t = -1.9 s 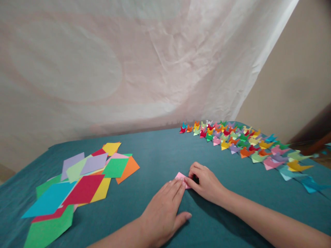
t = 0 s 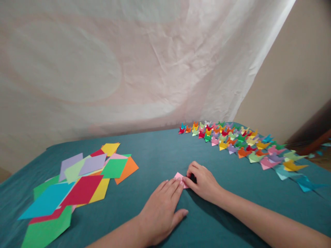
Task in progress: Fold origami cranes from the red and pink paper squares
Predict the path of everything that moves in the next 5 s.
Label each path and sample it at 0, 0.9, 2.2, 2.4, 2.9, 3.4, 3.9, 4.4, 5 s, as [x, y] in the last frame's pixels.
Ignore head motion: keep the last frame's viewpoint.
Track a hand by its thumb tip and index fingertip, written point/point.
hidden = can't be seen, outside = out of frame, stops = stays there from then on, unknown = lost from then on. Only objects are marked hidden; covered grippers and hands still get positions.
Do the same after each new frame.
left hand: [187, 214]/[187, 186] [187, 207]/[187, 186] [186, 208]/[185, 186] [186, 208]/[185, 186] [187, 209]/[190, 188] [183, 204]/[180, 192] [171, 205]/[172, 194] [170, 197]/[169, 194] [175, 191]/[178, 173]
right hand: [186, 177]/[189, 180] [197, 195]/[184, 190] [200, 191]/[191, 188] [205, 191]/[197, 190] [198, 192]/[188, 188] [195, 193]/[188, 190] [198, 191]/[192, 190] [200, 188]/[194, 190] [201, 189]/[194, 190]

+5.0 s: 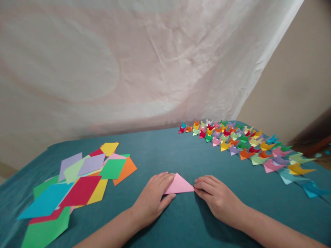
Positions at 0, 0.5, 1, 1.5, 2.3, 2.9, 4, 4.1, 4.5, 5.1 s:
pink folded origami paper: [179, 185] [177, 183] [178, 182] [176, 182] [179, 181] [180, 177] stops
left hand: [172, 195]/[176, 176] [171, 193]/[174, 181] [168, 190]/[174, 178] [167, 186]/[168, 170] [163, 176]/[168, 171] [174, 184]/[178, 172] [172, 182]/[169, 173] [172, 182]/[169, 174] [171, 181]/[169, 175] [168, 178]/[171, 180]
right hand: [199, 194]/[192, 194] [201, 190]/[190, 190] [193, 197]/[188, 184] [182, 179]/[182, 172] [184, 176]/[185, 172] [186, 175]/[188, 174] [186, 175]/[186, 174] [186, 175]/[186, 174] [185, 175]/[186, 175] [186, 172]/[186, 181]

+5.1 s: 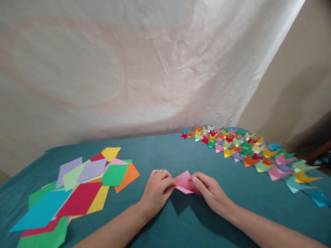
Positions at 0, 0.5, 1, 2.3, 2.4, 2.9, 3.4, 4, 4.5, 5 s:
pink folded origami paper: [186, 183] [184, 183] [183, 183] [179, 179] stops
left hand: [175, 185]/[177, 187] [171, 185]/[176, 184] [176, 189]/[181, 189] [177, 188]/[180, 174] [183, 197]/[185, 176] [189, 210]/[188, 180] [189, 209]/[188, 179] [188, 209]/[187, 181] [187, 206]/[186, 179] unknown
right hand: [193, 179]/[194, 188] [195, 182]/[186, 181] [194, 184]/[185, 181] [186, 176]/[190, 182] [187, 177]/[189, 181] [187, 176]/[190, 180] [187, 176]/[190, 180] [186, 181]/[181, 181] [185, 184]/[181, 181] [185, 185]/[182, 182]

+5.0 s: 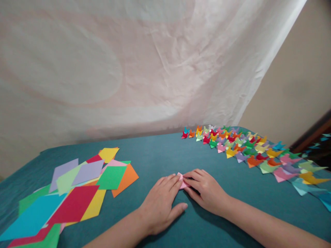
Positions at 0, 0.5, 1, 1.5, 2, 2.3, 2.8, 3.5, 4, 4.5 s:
right hand: [187, 188]/[183, 185] [191, 191]/[184, 189] [190, 195]/[181, 188] [193, 195]/[187, 191] [202, 189]/[202, 191] [198, 188]/[198, 191] [194, 195]/[189, 191] [193, 195]/[190, 191] [194, 193]/[192, 191] [203, 190]/[206, 194]

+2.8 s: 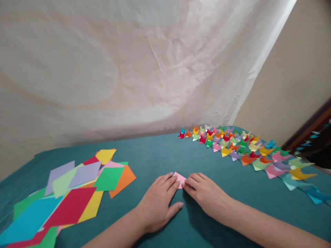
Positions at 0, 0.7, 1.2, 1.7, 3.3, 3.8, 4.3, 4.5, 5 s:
left hand: [183, 207]/[183, 184] [181, 203]/[179, 191] [166, 206]/[168, 196] [165, 207]/[169, 195] [174, 189]/[179, 191] [173, 190]/[178, 191] [172, 189]/[177, 188] [173, 189]/[178, 187] [171, 183]/[173, 186]
right hand: [190, 194]/[185, 189] [189, 193]/[186, 190] [190, 192]/[188, 190] [199, 188]/[201, 192] unknown

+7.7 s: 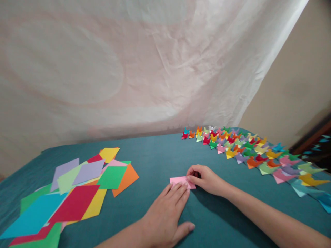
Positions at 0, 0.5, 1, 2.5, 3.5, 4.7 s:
right hand: [189, 178]/[189, 180] [189, 177]/[189, 180] [189, 176]/[188, 179] [189, 172]/[188, 173] [190, 190]/[183, 186] [196, 185]/[192, 187]

